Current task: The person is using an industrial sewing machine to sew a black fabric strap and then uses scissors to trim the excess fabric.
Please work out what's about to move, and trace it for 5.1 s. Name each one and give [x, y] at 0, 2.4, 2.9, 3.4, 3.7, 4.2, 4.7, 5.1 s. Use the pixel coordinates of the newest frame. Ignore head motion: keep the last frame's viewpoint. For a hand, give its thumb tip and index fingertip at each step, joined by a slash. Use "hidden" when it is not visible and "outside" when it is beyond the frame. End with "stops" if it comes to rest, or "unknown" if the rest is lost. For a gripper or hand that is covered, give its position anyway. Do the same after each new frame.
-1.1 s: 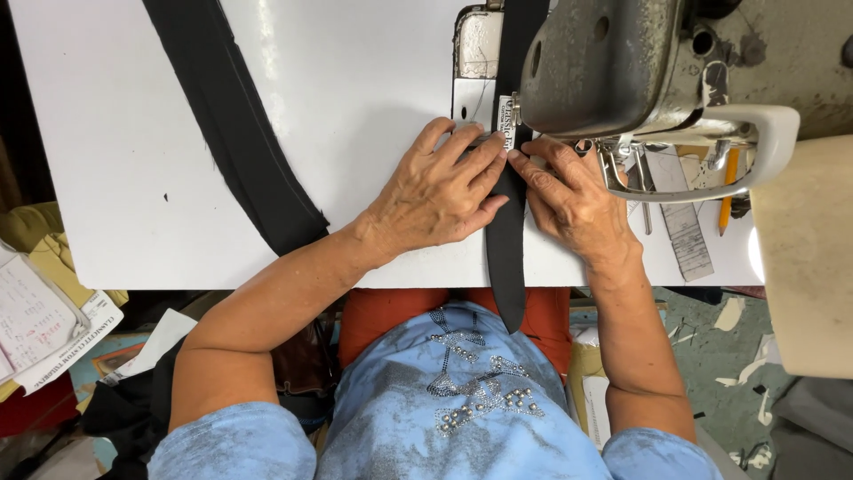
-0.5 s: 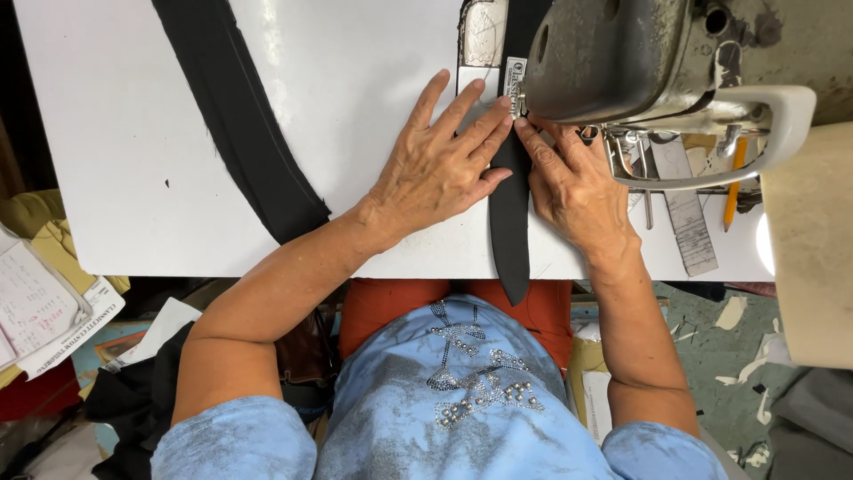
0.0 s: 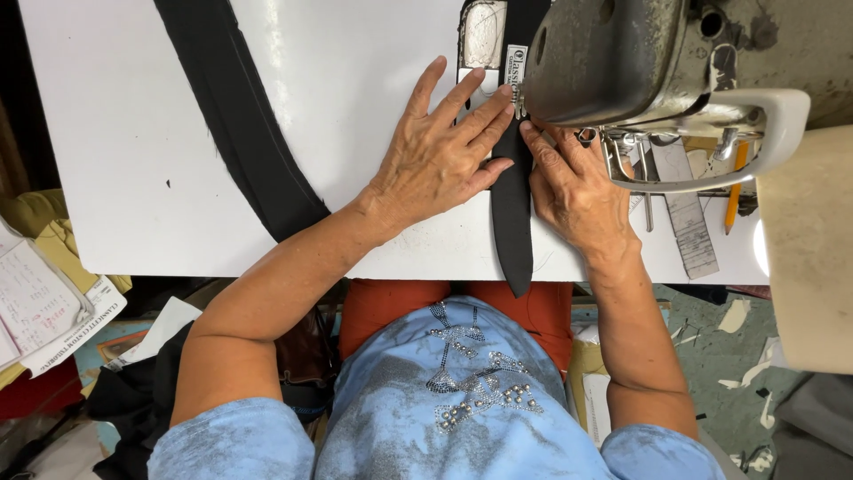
narrow black fabric strap with white label: [516, 76] [521, 67] [521, 67] [513, 68] [511, 67] [479, 101] [503, 116] [491, 103]
left hand: [516, 160]/[512, 105] [513, 151]/[514, 101] [511, 150]/[513, 100] [495, 127]/[504, 88] [494, 77]/[522, 49] [449, 94]/[438, 109] [481, 114]/[488, 116] [483, 125]/[500, 120]

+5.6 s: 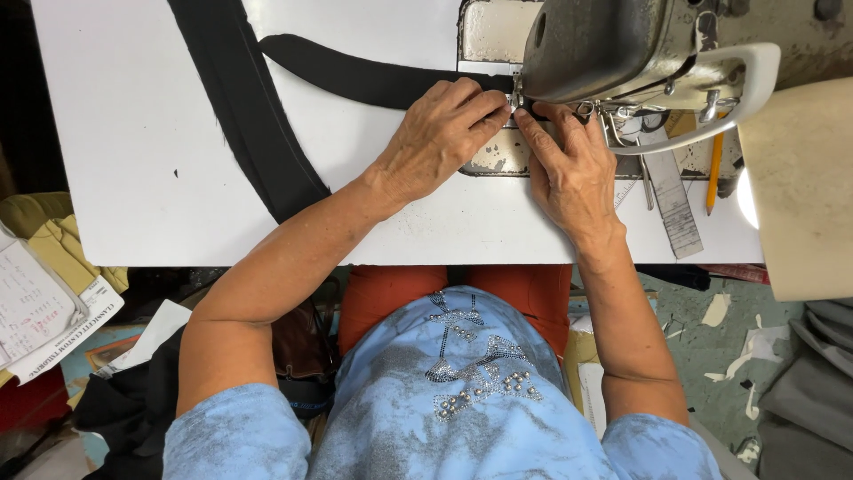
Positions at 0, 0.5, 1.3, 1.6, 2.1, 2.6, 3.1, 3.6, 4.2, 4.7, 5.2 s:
narrow black fabric strap with white label: [493, 84] [490, 85] [492, 81] [492, 77] [490, 70] [489, 68] [493, 75] [495, 99] [501, 123] stops
left hand: [485, 108]/[504, 105] [485, 111]/[505, 107] [483, 118]/[504, 106] [478, 114]/[506, 99] [474, 101]/[501, 92] [477, 104]/[500, 90] [465, 98]/[481, 80] [422, 136]/[457, 127] [462, 195]/[518, 170] [516, 197]/[512, 179] [499, 152]/[500, 113]
right hand: [537, 133]/[520, 111] [539, 129]/[521, 110] [541, 138]/[523, 110] [541, 139]/[527, 105] [540, 143]/[528, 102] [541, 144]/[527, 101] [561, 138]/[557, 114] [579, 135]/[581, 117] [525, 138]/[516, 112] [602, 121]/[612, 125] [585, 131]/[580, 112]

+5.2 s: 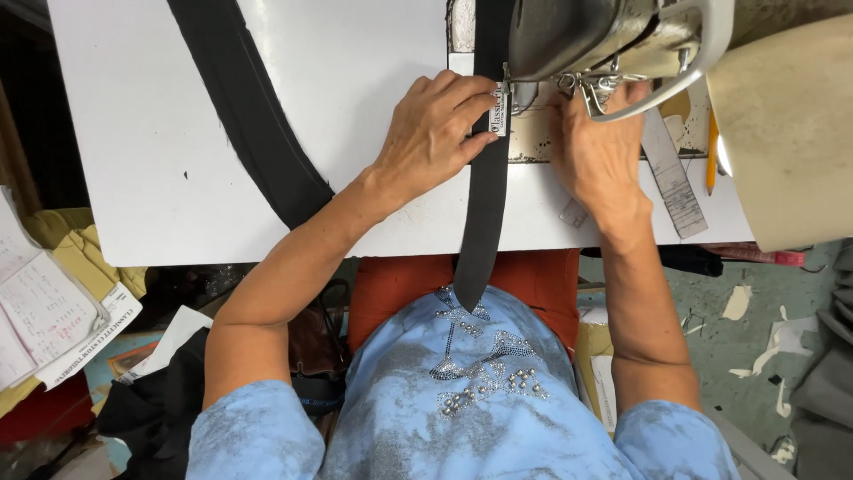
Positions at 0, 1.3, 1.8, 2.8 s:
narrow black fabric strap with white label: [492, 112] [492, 110] [491, 99] [492, 83]
left hand: [494, 137]/[493, 98] [492, 130]/[498, 110] [493, 137]/[496, 121] [500, 131]/[496, 96]
right hand: [579, 112]/[571, 93] [530, 105]/[536, 110] [535, 98]/[531, 93] [563, 138]/[572, 117]

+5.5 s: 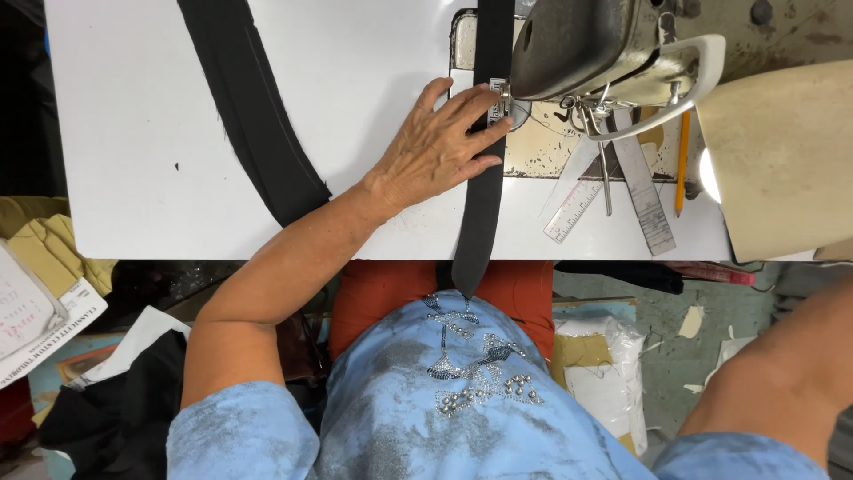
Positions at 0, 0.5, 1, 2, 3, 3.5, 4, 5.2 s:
narrow black fabric strap with white label: [490, 103] [485, 108] [432, 156] [432, 174] [443, 173] [442, 176] [438, 170] [446, 181]
large metal scissors with black handles: hidden [623, 120] [623, 120] [622, 179] [528, 227] [527, 223] [552, 218] [512, 237]
left hand: [494, 159]/[509, 117] [496, 163]/[506, 123] [456, 219]/[457, 174] [450, 149]/[444, 158] [431, 136]/[449, 146] [431, 132]/[452, 151] [428, 151]/[451, 137] [436, 160]/[452, 151]

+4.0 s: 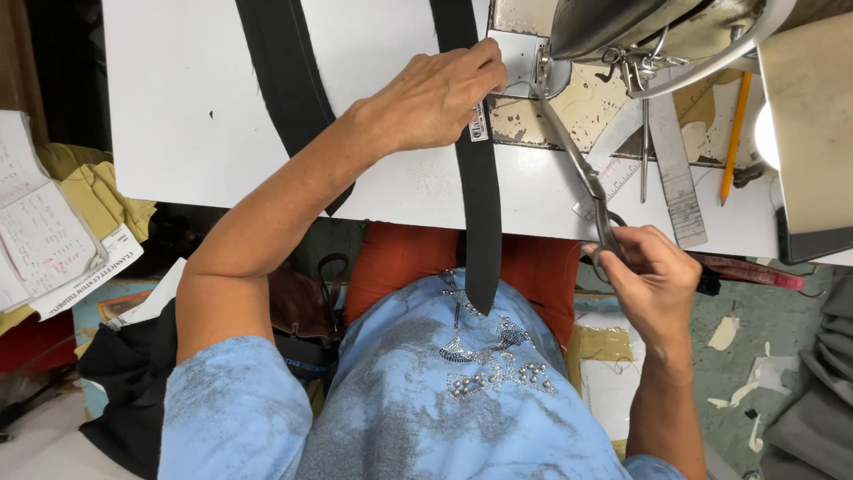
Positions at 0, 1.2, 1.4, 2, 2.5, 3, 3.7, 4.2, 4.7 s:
narrow black fabric strap with white label: [473, 124] [482, 127] [484, 127] [474, 119] [472, 118] [466, 125] [461, 126] [451, 99] [451, 99]
large metal scissors with black handles: [590, 180] [545, 200] [549, 204] [543, 201] [538, 195] [535, 201] [535, 199] [643, 180] [638, 133]
left hand: [465, 105]/[490, 90] [473, 111]/[491, 98] [478, 107]/[490, 92] [501, 91]/[483, 96] [508, 89]/[489, 100] [508, 94]/[474, 99] [503, 85]/[482, 86] [553, 227]/[539, 221] [595, 246]/[607, 169]
right hand: [599, 246]/[607, 238] [573, 263]/[576, 249] [583, 269]/[582, 255] [579, 262]/[570, 253] [568, 249]/[560, 239] [560, 256]/[562, 242] [560, 256]/[561, 244] [640, 236]/[650, 228] [631, 178]/[645, 166]

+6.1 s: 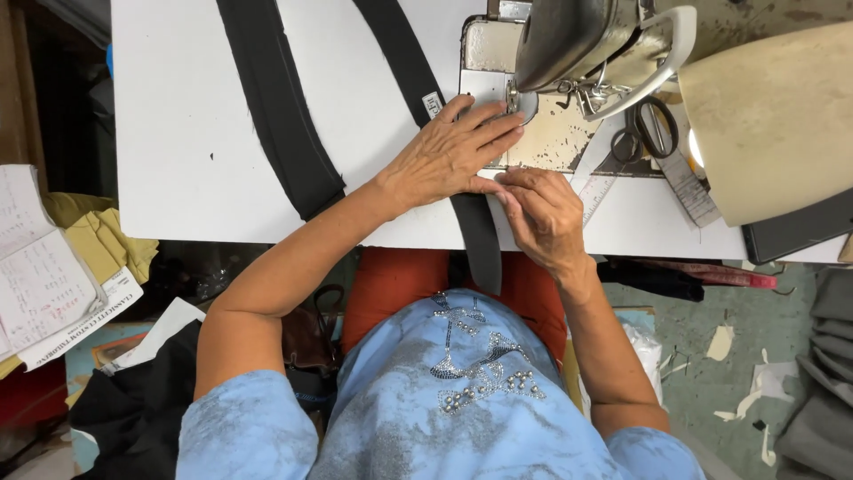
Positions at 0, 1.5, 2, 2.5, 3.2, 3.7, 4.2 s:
narrow black fabric strap with white label: [432, 115] [432, 115] [432, 115] [432, 115] [422, 139] [421, 142] [244, 117]
left hand: [505, 198]/[524, 129] [462, 74]/[481, 89] [468, 63]/[483, 83] [483, 42]/[486, 39] [395, 74]/[426, 74] [408, 76]/[410, 78] unknown

